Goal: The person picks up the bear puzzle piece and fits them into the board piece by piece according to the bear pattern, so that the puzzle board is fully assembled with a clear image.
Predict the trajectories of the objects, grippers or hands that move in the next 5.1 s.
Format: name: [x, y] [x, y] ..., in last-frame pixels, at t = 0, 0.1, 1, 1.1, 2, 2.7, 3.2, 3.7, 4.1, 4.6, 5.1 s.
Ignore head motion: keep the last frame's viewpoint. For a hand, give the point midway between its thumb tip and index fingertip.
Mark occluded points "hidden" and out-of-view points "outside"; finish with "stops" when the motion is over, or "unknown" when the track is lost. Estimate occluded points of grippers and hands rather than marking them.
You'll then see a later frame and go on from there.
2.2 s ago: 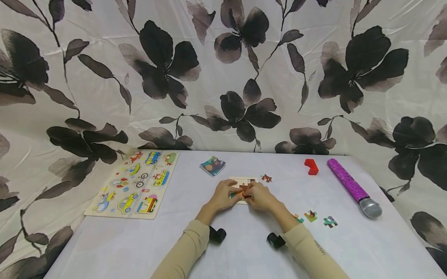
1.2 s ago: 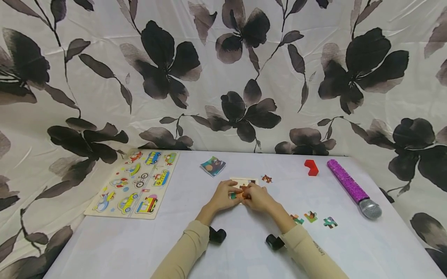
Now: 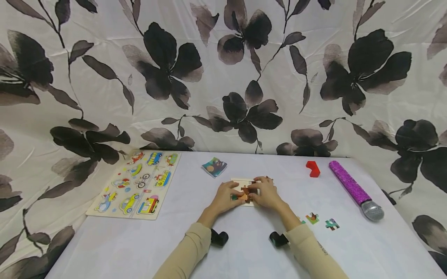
right hand: [242, 190] [238, 193] [235, 199] [235, 200] [237, 196] [245, 188] [239, 193] [238, 200] stops

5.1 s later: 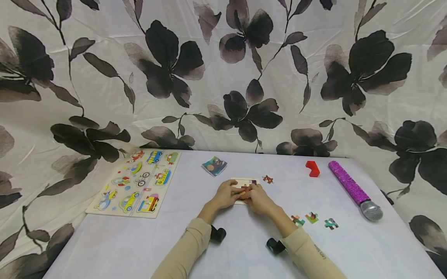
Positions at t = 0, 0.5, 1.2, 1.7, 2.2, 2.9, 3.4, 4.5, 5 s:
teal and orange puzzle piece: [298, 221] [298, 221] [298, 221] [298, 221] [298, 221] [298, 221] [298, 221] [299, 220] [293, 208]
right hand: [236, 199] [236, 198] [237, 198] [238, 196] [243, 199] [246, 205] [272, 194] [292, 217] [285, 208]

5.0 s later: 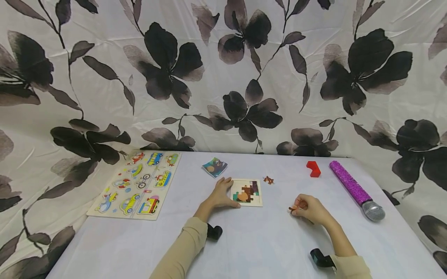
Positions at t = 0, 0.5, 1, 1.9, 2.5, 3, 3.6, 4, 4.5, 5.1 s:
teal and orange puzzle piece: [293, 209] [278, 181] [268, 170] [267, 180] [264, 179] [262, 176] [263, 172] stops
right hand: [286, 209] [270, 178] [260, 170] [258, 178] [256, 178] [255, 175] [259, 172] [259, 172] [257, 168] [254, 168]

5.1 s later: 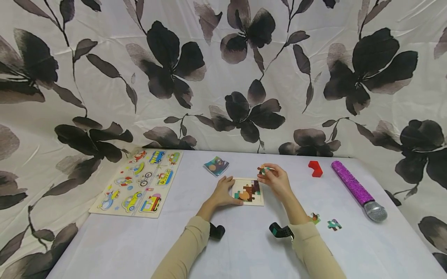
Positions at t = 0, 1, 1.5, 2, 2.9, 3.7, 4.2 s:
teal and orange puzzle piece: [264, 170] [242, 180] [249, 172] [253, 170] [249, 170] [238, 187] [238, 189]
right hand: [256, 167] [235, 175] [242, 169] [249, 168] [246, 169] [234, 185] [232, 189]

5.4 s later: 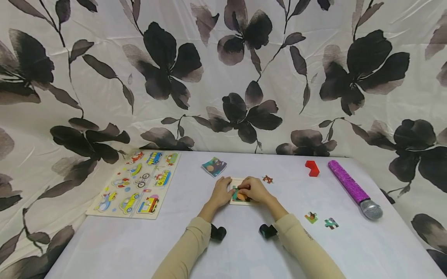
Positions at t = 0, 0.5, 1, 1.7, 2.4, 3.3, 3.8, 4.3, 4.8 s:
right hand: [232, 188] [233, 188] [236, 189] [236, 190] [235, 188] [232, 197] [233, 201] [236, 193] [236, 193]

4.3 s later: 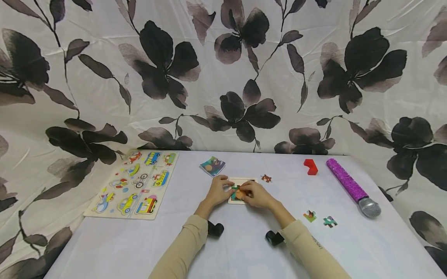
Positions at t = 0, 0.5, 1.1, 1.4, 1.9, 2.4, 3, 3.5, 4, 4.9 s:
lime green and brown puzzle piece: [309, 215] [309, 215] [309, 215] [309, 215] [309, 215] [309, 215] [309, 215] [309, 215] [309, 215] [310, 202]
right hand: [234, 192] [234, 192] [235, 190] [236, 189] [235, 191] [235, 192] [236, 193] [270, 192] [303, 213] [300, 203]

